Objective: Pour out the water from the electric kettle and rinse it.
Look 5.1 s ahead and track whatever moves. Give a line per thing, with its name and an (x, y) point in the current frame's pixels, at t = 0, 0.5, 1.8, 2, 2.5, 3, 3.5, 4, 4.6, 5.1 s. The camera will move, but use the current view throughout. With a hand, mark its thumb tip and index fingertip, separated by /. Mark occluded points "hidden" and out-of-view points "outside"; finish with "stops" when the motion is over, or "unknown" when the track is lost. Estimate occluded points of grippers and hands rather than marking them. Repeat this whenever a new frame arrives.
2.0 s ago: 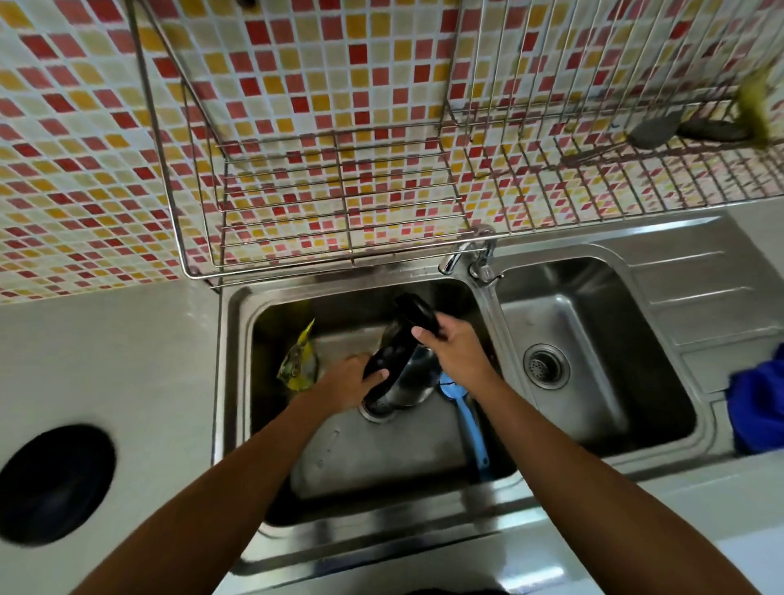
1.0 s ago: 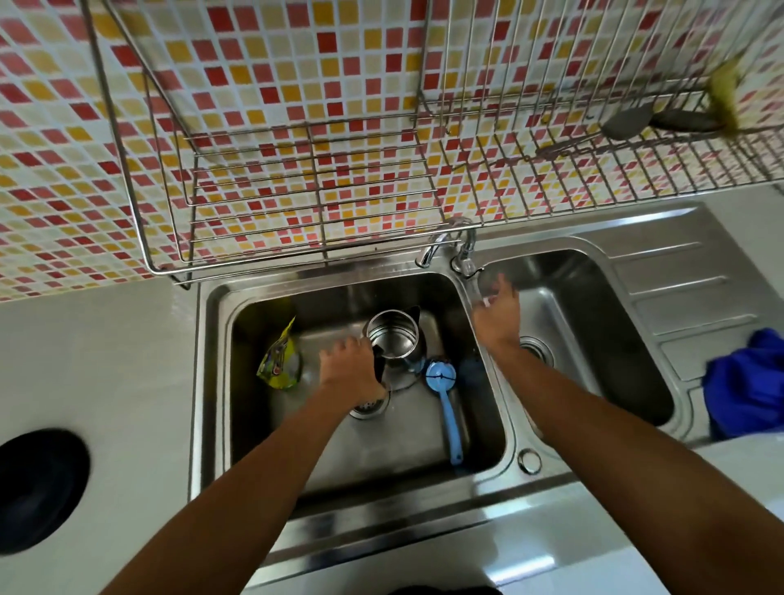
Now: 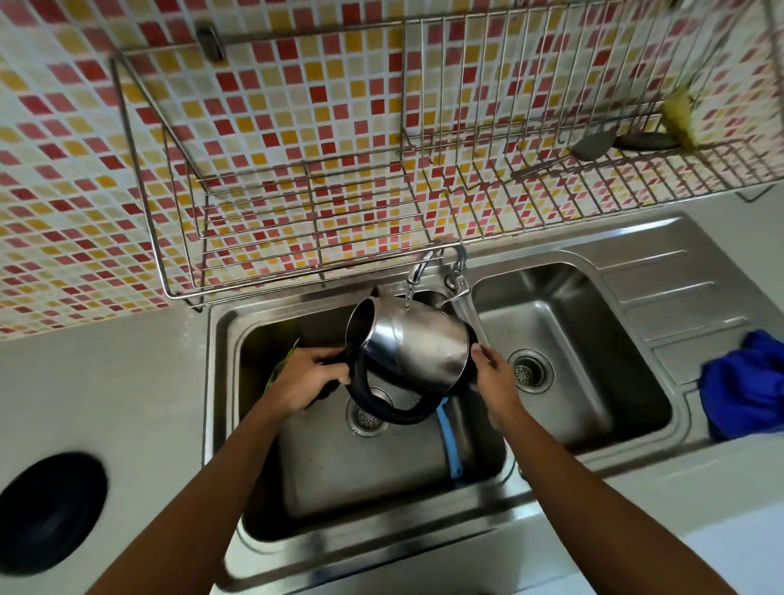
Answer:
steel electric kettle with black handle and hinged lid: (412, 350) (445, 346) (391, 361) (388, 358) (410, 337) (405, 344) (420, 363) (414, 363) (402, 376) (402, 374)
left hand: (352, 379)/(360, 368) (378, 370)/(382, 369) (358, 378)/(337, 363) (357, 371)/(336, 357) (384, 349)/(369, 327) (382, 353)/(362, 339) (396, 363)/(375, 349) (388, 364)/(368, 349) (378, 370)/(359, 360) (387, 380)/(368, 368)
right hand: (475, 347)/(470, 350) (511, 346)/(498, 352) (433, 374)/(410, 382) (427, 371)/(404, 380) (454, 343)/(428, 354) (447, 356)/(428, 370) (461, 369)/(439, 383) (455, 361)/(436, 382) (449, 374)/(432, 394) (442, 384)/(424, 404)

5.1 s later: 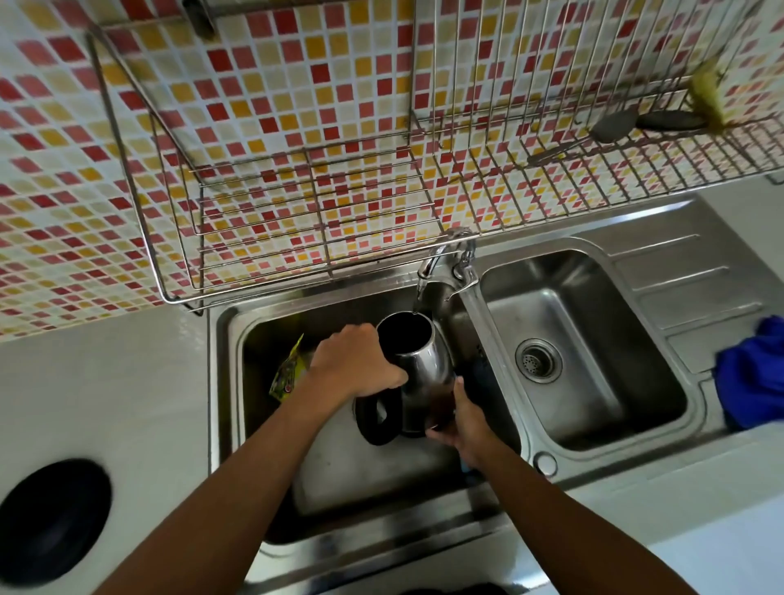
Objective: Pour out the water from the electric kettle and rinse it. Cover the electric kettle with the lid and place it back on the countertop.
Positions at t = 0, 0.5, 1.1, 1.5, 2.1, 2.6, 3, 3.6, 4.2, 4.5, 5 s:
steel electric kettle with black handle and hinged lid: (414, 372) (390, 363) (400, 360) (400, 361) (394, 364) (386, 369) (390, 366) (346, 416) (297, 435) (289, 430) (296, 404)
left hand: (401, 382)/(379, 368) (388, 396)/(364, 363) (389, 400)/(372, 365) (389, 396)/(370, 362) (312, 390)/(315, 383) (346, 435)/(340, 412) (363, 409)/(353, 397) (346, 375)/(331, 366) (346, 368)/(318, 352) (355, 365)/(325, 341) (377, 357)/(345, 330)
right hand: (454, 380)/(435, 401) (459, 329)/(449, 330) (452, 309)/(444, 305) (469, 296)/(459, 290) (429, 345)/(421, 327) (365, 422)/(343, 377) (371, 380)/(371, 356) (395, 340)/(387, 324) (394, 351)/(387, 342) (398, 355)/(393, 348) (416, 358)/(415, 350)

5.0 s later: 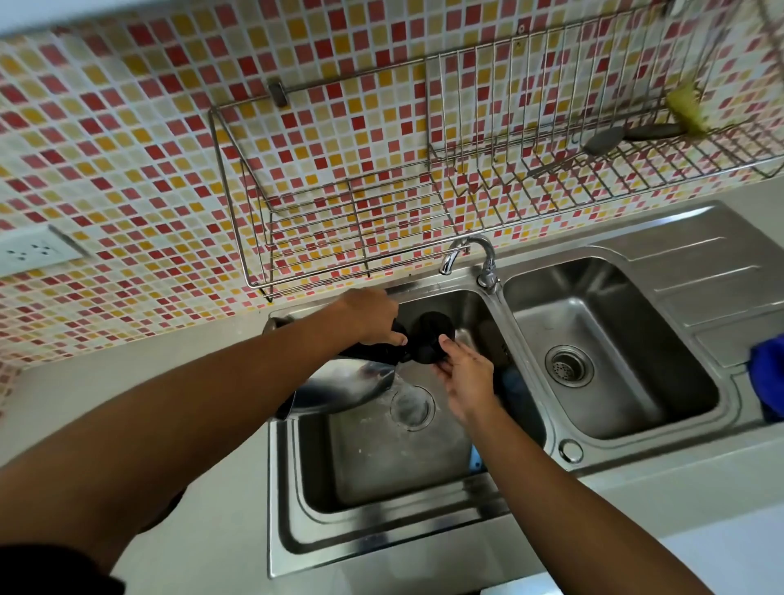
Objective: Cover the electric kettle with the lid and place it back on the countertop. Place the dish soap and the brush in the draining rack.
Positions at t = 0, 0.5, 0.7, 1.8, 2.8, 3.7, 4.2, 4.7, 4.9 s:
steel electric kettle with black handle and hinged lid: (341, 379) (350, 373) (353, 374) (376, 365) (114, 458) (120, 472) (114, 476) stops
blue dish brush: (475, 456) (475, 456) (475, 456) (475, 456) (475, 456) (475, 456) (475, 456) (471, 404) (477, 407)
left hand: (406, 338)/(380, 318) (422, 332)/(398, 309) (423, 332)/(399, 310) (340, 320)/(329, 306) outside outside (153, 417)/(147, 397) (347, 385)/(312, 369) (336, 371)/(325, 374)
right hand: (440, 341)/(439, 337) (454, 338)/(452, 336) (455, 340)/(456, 336) (427, 325)/(420, 329) (1, 446)/(43, 432) (7, 467)/(51, 457) (237, 412)/(245, 404) (448, 415)/(462, 411) (463, 423)/(479, 415)

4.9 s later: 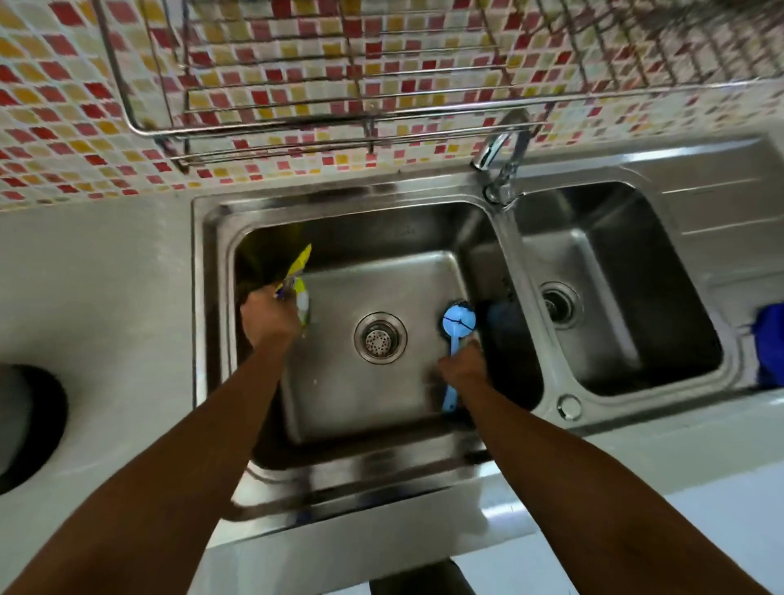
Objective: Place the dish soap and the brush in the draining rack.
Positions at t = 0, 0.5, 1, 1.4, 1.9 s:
yellow-green dish soap pouch: (295, 290) (343, 307) (366, 148) outside outside
blue dish brush: (456, 343) (452, 315) (502, 193) (486, 12) (470, 54)
left hand: (291, 292)/(275, 293) (311, 287)/(311, 285) outside unknown
right hand: (441, 362)/(459, 354) (457, 322)/(465, 309) (497, 247)/(513, 212) (494, 77)/(497, 79) (475, 65)/(492, 61)

